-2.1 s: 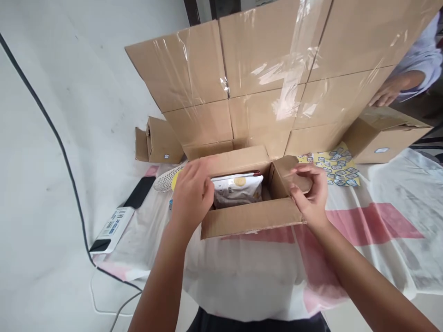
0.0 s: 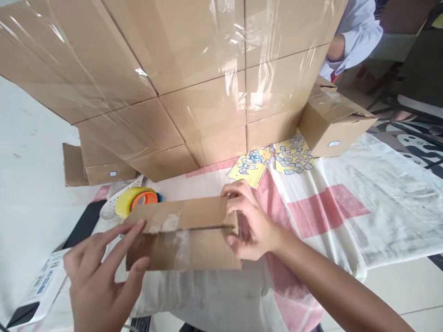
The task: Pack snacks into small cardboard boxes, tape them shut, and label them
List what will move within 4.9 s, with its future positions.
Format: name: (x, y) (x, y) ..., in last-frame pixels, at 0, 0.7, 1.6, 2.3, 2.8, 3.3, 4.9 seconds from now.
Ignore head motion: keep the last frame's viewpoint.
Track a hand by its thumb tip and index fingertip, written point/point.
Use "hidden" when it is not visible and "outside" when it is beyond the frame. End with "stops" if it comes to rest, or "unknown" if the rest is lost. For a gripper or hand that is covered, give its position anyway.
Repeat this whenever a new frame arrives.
small brown cardboard box: (186, 236) (216, 240) (215, 226) (152, 293) (187, 240) (211, 220) (211, 220)
orange and blue tape dispenser with yellow roll: (138, 202) (138, 202) (140, 208) (59, 267) (70, 301) outside (105, 300)
left hand: (146, 252)/(143, 225) (226, 274)/(191, 228) (143, 230)/(129, 223) (88, 293)/(39, 309) (87, 328)/outside outside (114, 321)/(125, 320)
right hand: (231, 236)/(225, 213) (242, 193)/(231, 199) (254, 190)/(242, 169) outside (172, 282)/(146, 275) (91, 281)/(57, 309) (102, 297)/(102, 302)

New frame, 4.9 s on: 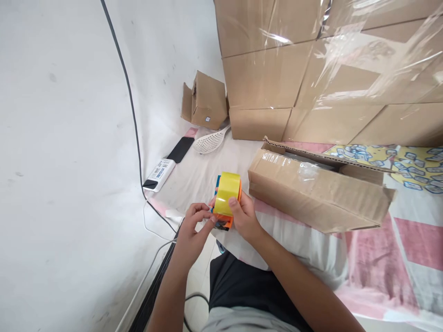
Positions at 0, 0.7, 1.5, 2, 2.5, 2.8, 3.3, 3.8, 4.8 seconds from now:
small brown cardboard box: (318, 187) (318, 187) (318, 187) (318, 187) (318, 187) (318, 187) (318, 187) (310, 188) (305, 188)
orange and blue tape dispenser with yellow roll: (226, 199) (221, 196) (221, 195) (215, 183) (208, 172) stops
strip of clear tape: hidden hidden (218, 251) (202, 224) (196, 232) (205, 232) (277, 239) (356, 174) (333, 173)
left hand: (214, 217)/(216, 222) (216, 225)/(207, 225) (212, 252)/(210, 241) (201, 231)/(204, 232) (194, 239)/(198, 236) (201, 237)/(204, 233) (270, 231)/(256, 195) (294, 166)/(282, 139) (297, 192)/(296, 163)
right hand: (230, 196)/(218, 200) (234, 170)/(218, 182) (228, 162)/(220, 174) unknown

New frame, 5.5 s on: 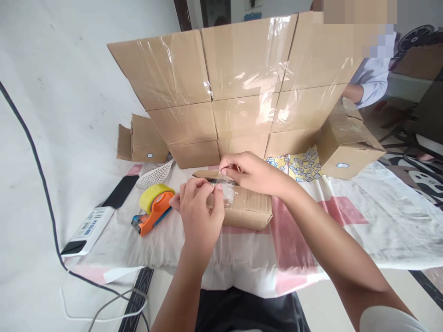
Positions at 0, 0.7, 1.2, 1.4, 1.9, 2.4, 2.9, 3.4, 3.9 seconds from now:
small blue-edged white label: hidden hidden hidden hidden (308, 179) (312, 175) (309, 183) (273, 202) (265, 203)
left hand: (216, 186)/(218, 198) (225, 204)/(228, 197) (236, 212)/(235, 191) (236, 213)/(230, 188) (237, 213)/(232, 189) (237, 213)/(234, 190) (237, 212)/(235, 192) (235, 212)/(231, 193) (231, 211)/(229, 194)
right hand: (228, 172)/(226, 180) (245, 156)/(244, 126) (315, 179)/(308, 177) (314, 182)/(307, 180) (309, 181)/(304, 178) (310, 177)/(308, 180) (311, 176)/(307, 182) (274, 203)/(273, 191) (261, 203)/(262, 177)

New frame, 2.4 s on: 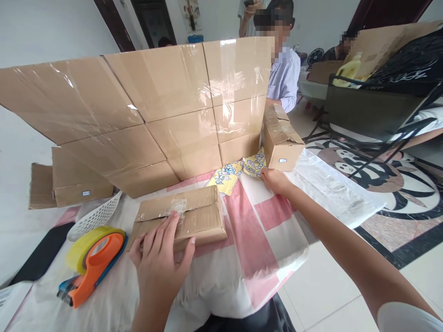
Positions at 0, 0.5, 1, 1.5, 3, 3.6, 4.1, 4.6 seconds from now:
small brown cardboard box: (180, 219) (180, 219) (181, 219) (179, 218) (188, 239) (309, 181) (284, 148) (279, 137)
small blue-edged white label: (263, 173) (257, 183) (228, 211) (223, 214) hidden hidden hidden hidden
left hand: (188, 237)/(179, 214) (189, 236)/(181, 215) (187, 236)/(178, 217) (183, 236)/(178, 218) (182, 264)/(172, 239) (207, 255)/(207, 232) stops
right hand: (262, 175)/(262, 178) (256, 176)/(256, 182) (228, 213)/(226, 201) (219, 215)/(215, 188) (198, 268)/(230, 211) (293, 212)/(369, 199) (278, 170)/(322, 146) (273, 158)/(308, 134)

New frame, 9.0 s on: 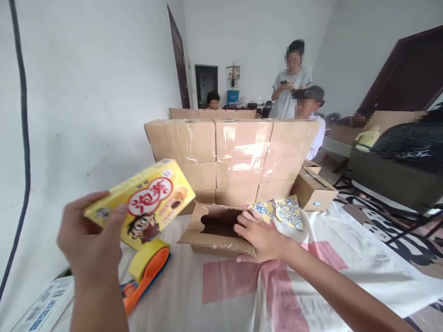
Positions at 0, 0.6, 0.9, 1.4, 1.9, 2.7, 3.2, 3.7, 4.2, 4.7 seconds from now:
small brown cardboard box: (220, 232) (228, 247) (228, 255) (231, 231) (231, 252) (228, 247) (233, 242) (222, 246) (224, 240) (232, 245)
yellow snack box: (144, 205) (205, 204) (211, 223) (215, 236) (213, 218) (220, 211) (227, 211) (220, 219) (216, 227) (224, 230)
left hand: (126, 203)/(104, 193) (194, 215)/(184, 205) (202, 231)/(195, 218) (207, 238)/(200, 225) (209, 224)/(200, 214) (211, 235)/(208, 229) (212, 234)/(210, 231) (196, 235)/(193, 236) (195, 237)/(194, 234) (199, 245)/(196, 229)
right hand: (236, 265)/(239, 238) (259, 244)/(256, 232) (257, 231)/(259, 221) (258, 236)/(250, 225) (257, 239)/(251, 215) (252, 234)/(255, 218) (260, 233)/(257, 218) (249, 233)/(248, 219) (253, 238)/(245, 230) (266, 228)/(260, 224)

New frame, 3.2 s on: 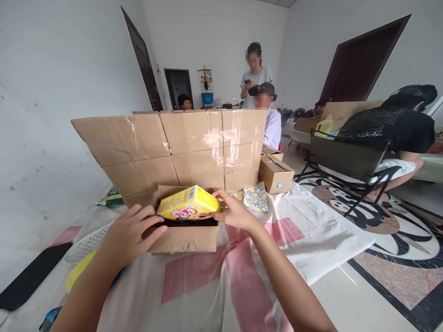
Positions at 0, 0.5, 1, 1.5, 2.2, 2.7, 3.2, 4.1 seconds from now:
small brown cardboard box: (186, 231) (180, 238) (182, 232) (186, 234) (192, 227) (203, 235) stops
yellow snack box: (188, 204) (181, 213) (179, 222) (188, 224) (188, 224) (188, 224) hidden hidden
left hand: (164, 227)/(163, 225) (145, 231)/(146, 234) (146, 233)/(148, 231) (149, 241)/(147, 225) (165, 248)/(170, 232) unknown
right hand: (213, 217)/(210, 203) (202, 218)/(202, 205) (209, 224)/(202, 217) (220, 211)/(215, 208) (213, 194)/(214, 184) (227, 209)/(223, 200) (233, 209)/(223, 200) (229, 210)/(221, 196)

